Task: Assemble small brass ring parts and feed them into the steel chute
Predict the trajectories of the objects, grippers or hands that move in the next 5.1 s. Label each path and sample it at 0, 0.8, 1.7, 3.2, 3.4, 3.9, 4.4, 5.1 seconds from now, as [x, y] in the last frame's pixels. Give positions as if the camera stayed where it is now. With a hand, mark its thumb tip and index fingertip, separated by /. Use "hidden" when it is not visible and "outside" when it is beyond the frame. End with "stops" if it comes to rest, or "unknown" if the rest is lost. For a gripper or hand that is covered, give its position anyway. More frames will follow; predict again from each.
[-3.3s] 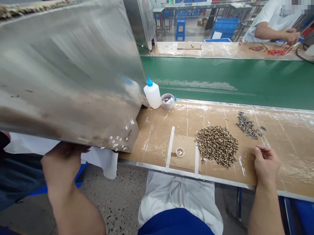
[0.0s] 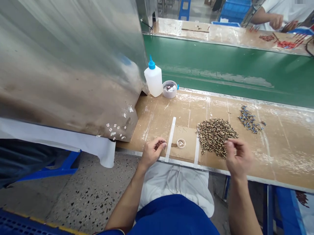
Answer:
thin glue applicator stick: hidden hidden hidden [185, 147] [185, 149] [181, 151] stops
left hand: [166, 143]/[166, 145] [165, 143]/[165, 144] [165, 143]/[166, 144] [177, 151]/[176, 153] stops
right hand: [227, 142]/[227, 141] [186, 145]/[184, 144] [182, 143]/[179, 146] [197, 144]/[192, 146] [192, 146]/[189, 148] [187, 149]/[184, 151] [185, 150]/[182, 152] [185, 152]/[182, 153]

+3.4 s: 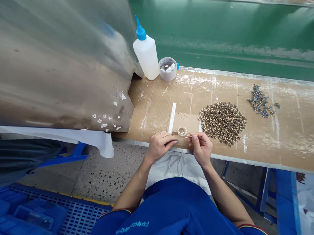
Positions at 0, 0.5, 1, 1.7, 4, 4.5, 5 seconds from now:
bunch of blue and brass assembled parts: [261, 102] [261, 102] [261, 102] [261, 102] [264, 44] [257, 63] [257, 63]
thin glue applicator stick: [185, 137] [182, 139] [182, 140] [181, 141] hidden hidden [180, 129]
tiny pale blue part: hidden hidden hidden hidden hidden [177, 153] [178, 145]
right hand: [193, 135]/[190, 136] [187, 138]/[184, 139] [186, 139]/[183, 140] [185, 141]/[182, 142] [263, 47]/[263, 46] [190, 139]/[193, 132] [183, 127]/[181, 129]

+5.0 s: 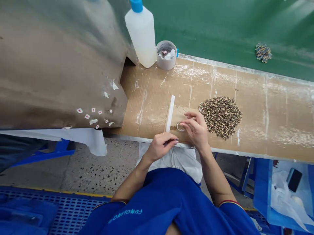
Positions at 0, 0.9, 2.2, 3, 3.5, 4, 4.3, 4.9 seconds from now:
thin glue applicator stick: [180, 125] [182, 137] hidden hidden hidden hidden hidden hidden
small brass ring part: hidden hidden hidden hidden [203, 134] [197, 139] [193, 140] [194, 144]
tiny pale blue part: [177, 141] [176, 139] [175, 139] [178, 145] [183, 146] [188, 142] [188, 144] [188, 146]
left hand: [178, 141]/[177, 143] [177, 139]/[177, 141] [176, 140]/[176, 141] [180, 145]/[181, 145] [183, 146]/[185, 147] [189, 142]/[185, 144] [193, 143]/[188, 144] [193, 144]/[186, 147]
right hand: [182, 122]/[180, 124] [189, 133]/[188, 134] [202, 132]/[201, 125] [204, 134]/[200, 135] [207, 140]/[200, 138] [197, 141]/[196, 140] [194, 141]/[193, 140] [195, 146]/[195, 149]

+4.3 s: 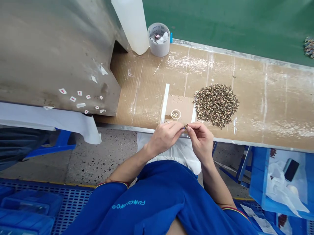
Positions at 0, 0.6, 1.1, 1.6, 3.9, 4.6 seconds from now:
small brass ring part: [186, 126] [187, 131] [184, 133] [188, 133] [240, 72] [240, 72]
left hand: [185, 129]/[182, 131] [185, 130]/[180, 134] [183, 136]/[180, 136] [186, 134]/[183, 136] unknown
right hand: [187, 127]/[187, 127] [188, 133]/[187, 136] [185, 135]/[185, 138] [190, 133]/[188, 135] [249, 86]/[248, 89] [230, 128]/[225, 127]

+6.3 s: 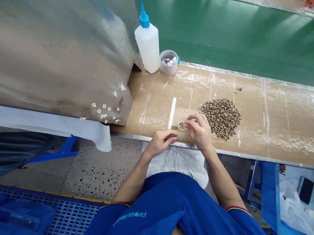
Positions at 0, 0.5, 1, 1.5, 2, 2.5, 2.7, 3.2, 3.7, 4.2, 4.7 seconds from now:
thin glue applicator stick: [182, 125] [182, 135] [180, 134] [182, 132] hidden hidden hidden hidden hidden hidden hidden
small brass ring part: hidden hidden hidden hidden hidden hidden [215, 132] [199, 138] [190, 136] [186, 139] [186, 141]
tiny pale blue part: [177, 138] [177, 137] [177, 137] [177, 137] [176, 136] [177, 136] [178, 136] [186, 139] [185, 139] [183, 139] [183, 142]
left hand: [176, 137]/[178, 138] [178, 137]/[178, 138] [178, 137]/[178, 139] [177, 137]/[178, 139] [175, 137]/[177, 138] [176, 136]/[177, 138] [177, 137]/[178, 139] [185, 138]/[185, 140] [186, 138]/[187, 140] [184, 138]/[183, 142] [182, 141]/[183, 144]
right hand: [184, 122]/[181, 126] [189, 131]/[184, 135] [185, 132]/[181, 135] [188, 130]/[184, 132] [209, 129]/[205, 128] [216, 136]/[212, 135] [214, 133]/[212, 134] [199, 138]/[200, 138] [190, 138]/[189, 138] [187, 140]/[187, 142] [186, 142]/[186, 145]

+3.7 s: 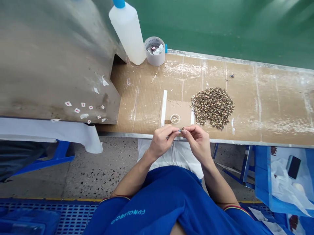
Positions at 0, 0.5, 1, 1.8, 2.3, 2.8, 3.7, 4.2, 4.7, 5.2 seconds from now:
small brass ring part: [183, 129] [179, 132] [179, 134] [174, 137] [177, 136] [179, 137] [235, 84] stops
left hand: [179, 131]/[180, 133] [177, 132]/[177, 135] [175, 135]/[176, 138] [172, 138]/[170, 144] [176, 135]/[175, 140] [177, 138]/[175, 144] unknown
right hand: [182, 131]/[182, 131] [180, 133]/[180, 136] [179, 135]/[180, 138] [174, 138]/[177, 143] [178, 136]/[178, 137] [179, 139]/[181, 143] [234, 85]/[236, 87] [249, 100]/[248, 100] [251, 105]/[249, 106] [247, 108]/[247, 107]

